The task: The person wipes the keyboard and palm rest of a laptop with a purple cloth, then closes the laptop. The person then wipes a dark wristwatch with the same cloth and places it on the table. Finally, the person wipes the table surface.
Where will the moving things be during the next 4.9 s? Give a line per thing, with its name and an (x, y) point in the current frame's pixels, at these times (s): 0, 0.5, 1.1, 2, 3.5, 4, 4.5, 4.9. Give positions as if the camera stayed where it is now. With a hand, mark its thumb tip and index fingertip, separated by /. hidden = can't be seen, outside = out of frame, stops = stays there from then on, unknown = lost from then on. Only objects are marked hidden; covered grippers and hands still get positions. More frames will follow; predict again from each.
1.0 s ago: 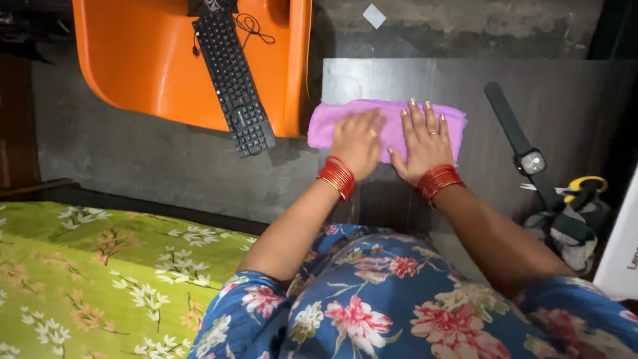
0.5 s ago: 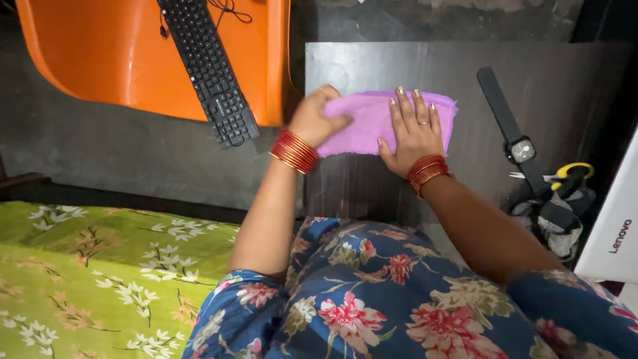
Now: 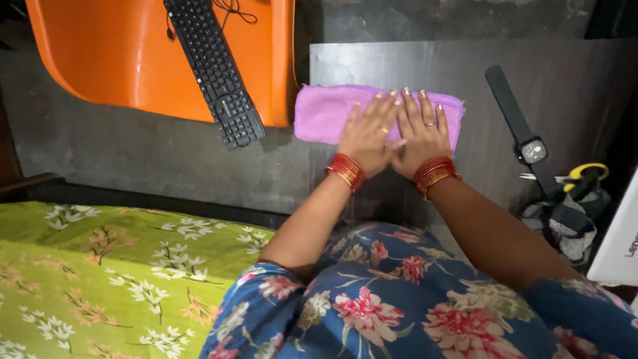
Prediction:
purple cloth: (379, 118) (378, 129) (368, 162) (502, 95) (339, 100) (381, 110) (391, 113) (386, 110)
black wristwatch: (532, 151) (532, 151) (532, 151) (532, 151) (532, 151) (532, 151) (486, 81) (492, 66)
left hand: (401, 143)/(396, 99) (355, 115)/(331, 81) (336, 147)/(329, 133) (424, 137)/(406, 79) (329, 119)/(317, 95) (370, 132)/(355, 103) (379, 132)/(367, 104) (372, 131)/(362, 107)
right hand: (395, 143)/(403, 103) (381, 158)/(394, 115) (418, 201)/(411, 176) (585, 98)/(542, 48) (551, 140)/(555, 120) (522, 134)/(522, 125) (509, 115)/(534, 88) (514, 95)/(520, 91)

